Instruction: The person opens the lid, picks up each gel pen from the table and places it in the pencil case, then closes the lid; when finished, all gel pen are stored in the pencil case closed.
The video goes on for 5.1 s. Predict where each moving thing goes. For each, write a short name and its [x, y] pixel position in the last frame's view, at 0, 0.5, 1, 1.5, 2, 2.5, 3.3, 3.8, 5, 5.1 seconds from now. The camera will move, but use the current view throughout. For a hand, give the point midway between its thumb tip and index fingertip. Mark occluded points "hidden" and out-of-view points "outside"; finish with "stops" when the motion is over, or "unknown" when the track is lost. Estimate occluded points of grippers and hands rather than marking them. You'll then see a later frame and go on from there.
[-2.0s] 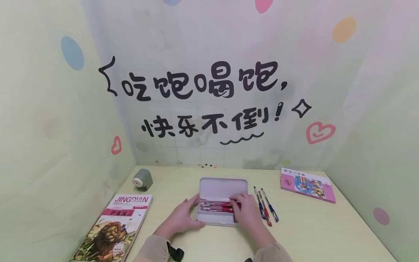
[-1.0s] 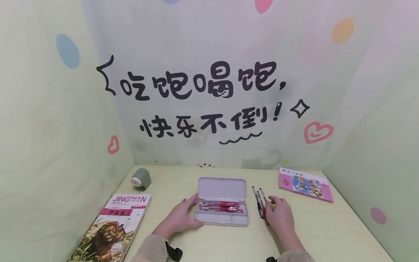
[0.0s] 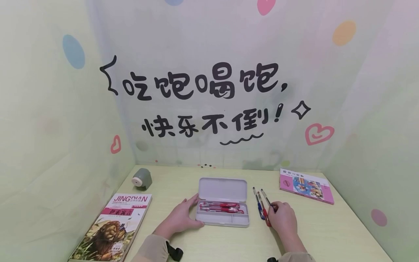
blue gel pen: [268, 203] [266, 194] [242, 192] [223, 198] [218, 204] [218, 205] [222, 207] stops
red gel pen: [264, 209] [264, 209] [264, 209] [264, 209] [264, 209] [264, 209] [264, 209] [265, 207] [263, 198] [262, 195]
right hand: [273, 208] [269, 199] [246, 197] [229, 202] [223, 206] [223, 205] [259, 201] [266, 206] [267, 203] [265, 201]

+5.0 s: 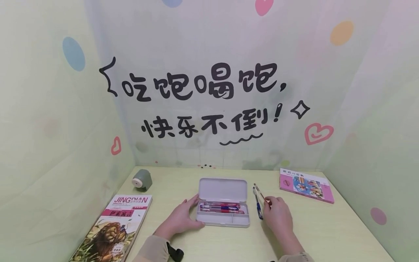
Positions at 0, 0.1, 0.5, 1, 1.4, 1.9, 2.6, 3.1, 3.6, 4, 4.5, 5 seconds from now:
red gel pen: [263, 198] [261, 195] [246, 192] [224, 200] [216, 203] [216, 204] [222, 206] stops
blue gel pen: [258, 204] [258, 204] [258, 204] [258, 204] [258, 204] [258, 204] [258, 204] [258, 204] [258, 203] [259, 203] [262, 197] [250, 187]
right hand: [267, 203] [265, 201] [250, 198] [231, 204] [222, 207] [221, 208] [241, 201] [259, 205] [260, 209] [262, 211] [266, 205] [255, 195]

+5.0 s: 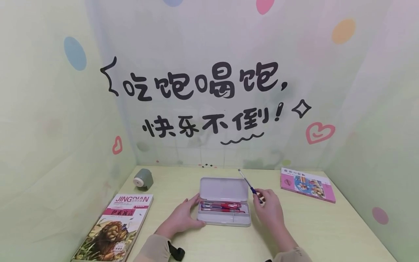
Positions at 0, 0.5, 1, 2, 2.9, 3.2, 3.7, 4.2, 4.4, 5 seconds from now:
blue gel pen: [251, 186] [228, 192] [219, 204] [221, 205] [221, 205] [221, 205] [221, 205] [221, 205] [221, 205] hidden
pale lilac hinged pencil case: [224, 202] [224, 202] [224, 202] [224, 202] [224, 202] [224, 201] [224, 202] [224, 205] [223, 206] [223, 210]
right hand: [256, 195] [237, 199] [230, 207] [233, 194] [241, 178] [241, 179] [242, 180] [242, 188] [242, 193] [241, 211]

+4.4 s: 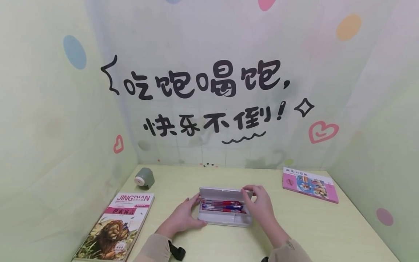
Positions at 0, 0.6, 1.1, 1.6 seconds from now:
right hand: [243, 192] [242, 211] [242, 219] [243, 221]

